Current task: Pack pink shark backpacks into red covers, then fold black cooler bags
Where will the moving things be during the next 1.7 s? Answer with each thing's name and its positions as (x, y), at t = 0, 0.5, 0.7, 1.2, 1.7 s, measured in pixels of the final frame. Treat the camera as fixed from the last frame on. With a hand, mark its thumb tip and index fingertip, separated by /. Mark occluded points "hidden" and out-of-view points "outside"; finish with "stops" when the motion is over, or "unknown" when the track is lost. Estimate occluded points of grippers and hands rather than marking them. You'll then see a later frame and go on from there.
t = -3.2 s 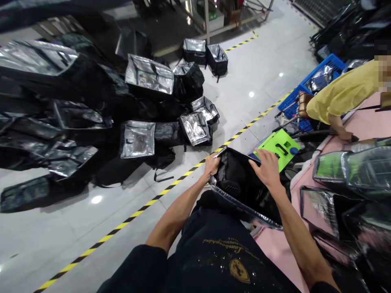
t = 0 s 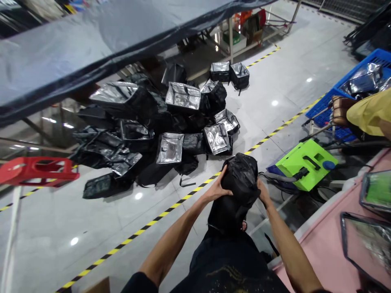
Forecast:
black camouflage cooler bag with silver lining: (235, 191) (239, 196) (249, 186) (242, 203) (243, 198)
left hand: (234, 194)/(227, 166) (220, 179)/(222, 174) (210, 177)/(208, 170) (229, 195)/(226, 177) (223, 194)/(225, 184)
right hand: (256, 178)/(251, 179) (265, 180)/(262, 179) (281, 181)/(283, 175) (256, 170)/(255, 174) (266, 183)/(266, 179)

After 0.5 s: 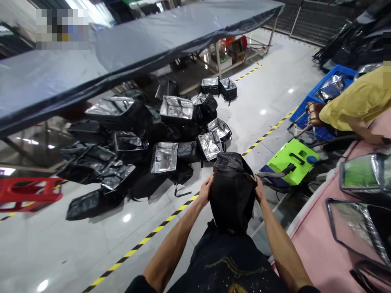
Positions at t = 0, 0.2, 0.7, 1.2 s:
black camouflage cooler bag with silver lining: (233, 191) (240, 179) (236, 195) (236, 190)
left hand: (214, 175)/(216, 173) (204, 169)/(203, 166) (222, 187)/(220, 172) (217, 187)/(219, 178)
right hand: (255, 173)/(253, 175) (267, 170)/(269, 167) (246, 166)/(246, 169) (254, 173)/(255, 171)

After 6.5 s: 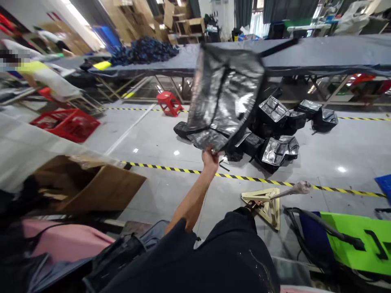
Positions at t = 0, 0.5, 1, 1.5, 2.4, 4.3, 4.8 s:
black camouflage cooler bag with silver lining: (224, 98) (189, 145) stops
black camouflage cooler bag with silver lining: hidden hidden hidden hidden outside hidden (305, 180)
left hand: (212, 143)/(212, 142) (274, 194)/(268, 187) (285, 224)/(279, 214) (302, 251)/(291, 236) (332, 281)/(356, 278) unknown

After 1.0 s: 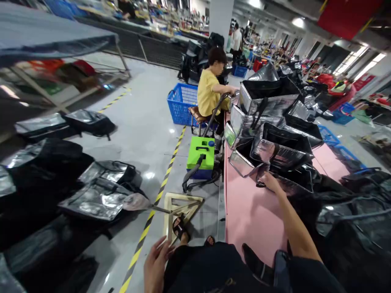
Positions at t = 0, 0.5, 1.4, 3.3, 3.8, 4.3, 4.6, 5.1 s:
black camouflage cooler bag with silver lining: (283, 146) (283, 148) (231, 218) hidden (135, 197) (126, 208) (127, 223) (135, 242)
left hand: (169, 240)/(165, 237) (186, 234)/(183, 230) (202, 212)/(202, 192) unknown

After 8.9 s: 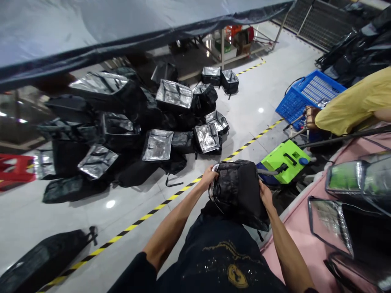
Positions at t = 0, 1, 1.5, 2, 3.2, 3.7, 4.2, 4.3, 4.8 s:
black camouflage cooler bag with silver lining: (238, 192) (285, 209) (349, 232) outside (266, 276) (134, 276) (77, 290) (77, 290) hidden
inside-out silver and black cooler bag: (347, 228) (347, 228) (347, 228) (347, 228) (347, 228) (334, 238) (319, 250) (316, 253) (319, 285)

